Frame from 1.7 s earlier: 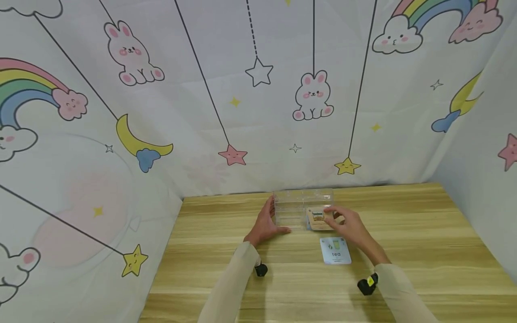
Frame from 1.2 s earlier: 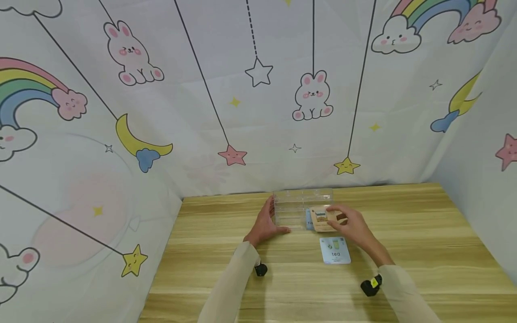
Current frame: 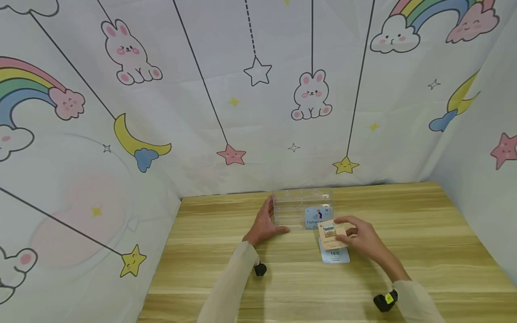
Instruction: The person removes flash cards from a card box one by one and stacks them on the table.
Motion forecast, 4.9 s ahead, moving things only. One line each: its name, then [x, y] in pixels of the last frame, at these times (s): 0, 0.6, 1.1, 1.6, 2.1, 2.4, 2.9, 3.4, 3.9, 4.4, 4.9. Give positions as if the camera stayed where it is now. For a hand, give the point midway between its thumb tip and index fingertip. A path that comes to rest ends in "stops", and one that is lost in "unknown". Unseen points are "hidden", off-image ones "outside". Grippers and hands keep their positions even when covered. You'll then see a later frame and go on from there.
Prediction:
peach flash card: [332, 234] [333, 246] stops
right hand: [329, 227] [330, 238] [329, 240] [330, 242] [330, 243] [330, 242] [332, 225] [325, 215] [322, 213] stops

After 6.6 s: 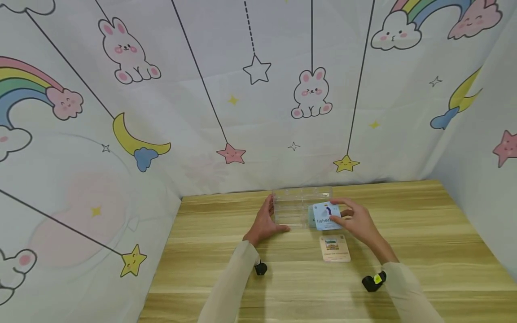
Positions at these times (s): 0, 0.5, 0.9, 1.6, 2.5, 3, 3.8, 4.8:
blue fisherman flash card: [327, 216] [332, 223] [335, 233] [335, 244] [334, 247] stops
right hand: [324, 209] [329, 216] [333, 225] [331, 235] [331, 240] [330, 240] [327, 216] [325, 213]

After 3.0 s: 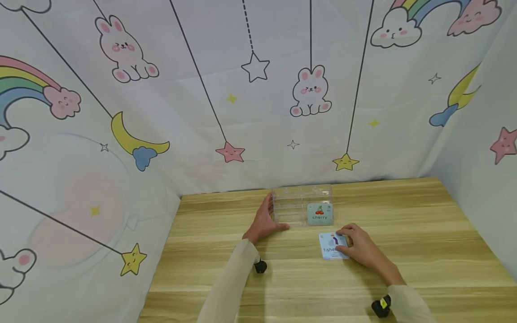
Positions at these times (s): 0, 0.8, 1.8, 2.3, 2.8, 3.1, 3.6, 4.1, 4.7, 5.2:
teal cherry flash card: [320, 214] [320, 214] [319, 214] [318, 215] [317, 216] [317, 216] [321, 214] [326, 218] [332, 230] [333, 242]
right hand: [330, 238] [326, 215] [324, 211] [323, 213] [317, 218] [315, 215] [317, 211] [323, 212] [329, 223] [330, 233]

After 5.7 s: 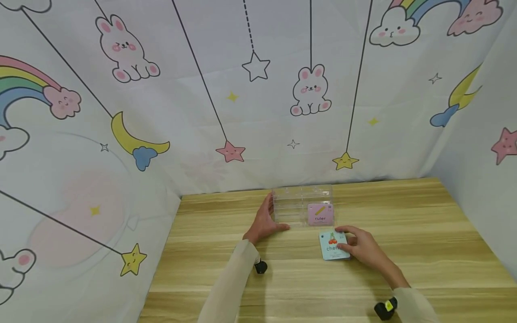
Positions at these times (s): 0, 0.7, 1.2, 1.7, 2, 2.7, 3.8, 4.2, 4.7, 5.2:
right hand: [330, 236] [331, 237] [330, 237] [328, 223] [327, 215] [325, 211] [324, 212] [320, 214] [322, 208] [325, 212]

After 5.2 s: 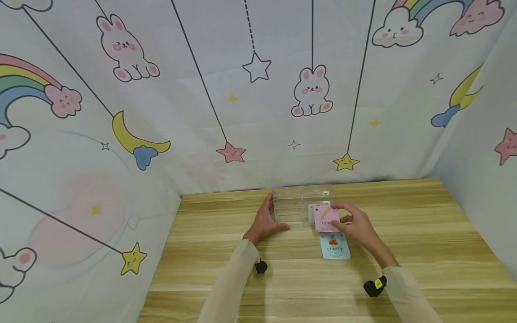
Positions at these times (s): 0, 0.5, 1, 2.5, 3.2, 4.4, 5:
pink ruler flash card: [327, 218] [331, 225] [333, 239] [335, 245] stops
pale green wife flash card: [312, 214] [312, 214] [312, 214] [312, 214] [312, 214] [321, 214] [323, 210]
right hand: [325, 214] [330, 219] [331, 231] [332, 240] [329, 227] [320, 213] [322, 208]

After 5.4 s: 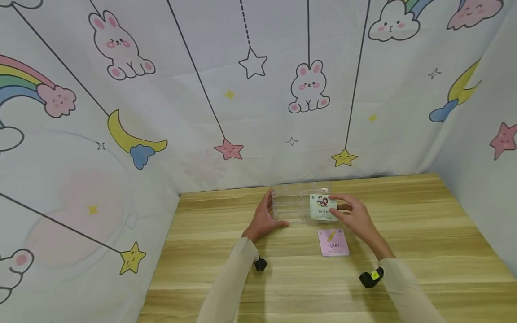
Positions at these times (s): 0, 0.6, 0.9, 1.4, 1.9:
pale green wife flash card: [323, 207] [326, 212] [327, 217] [332, 230] [333, 238]
right hand: [323, 203] [326, 208] [327, 212] [332, 223] [332, 230]

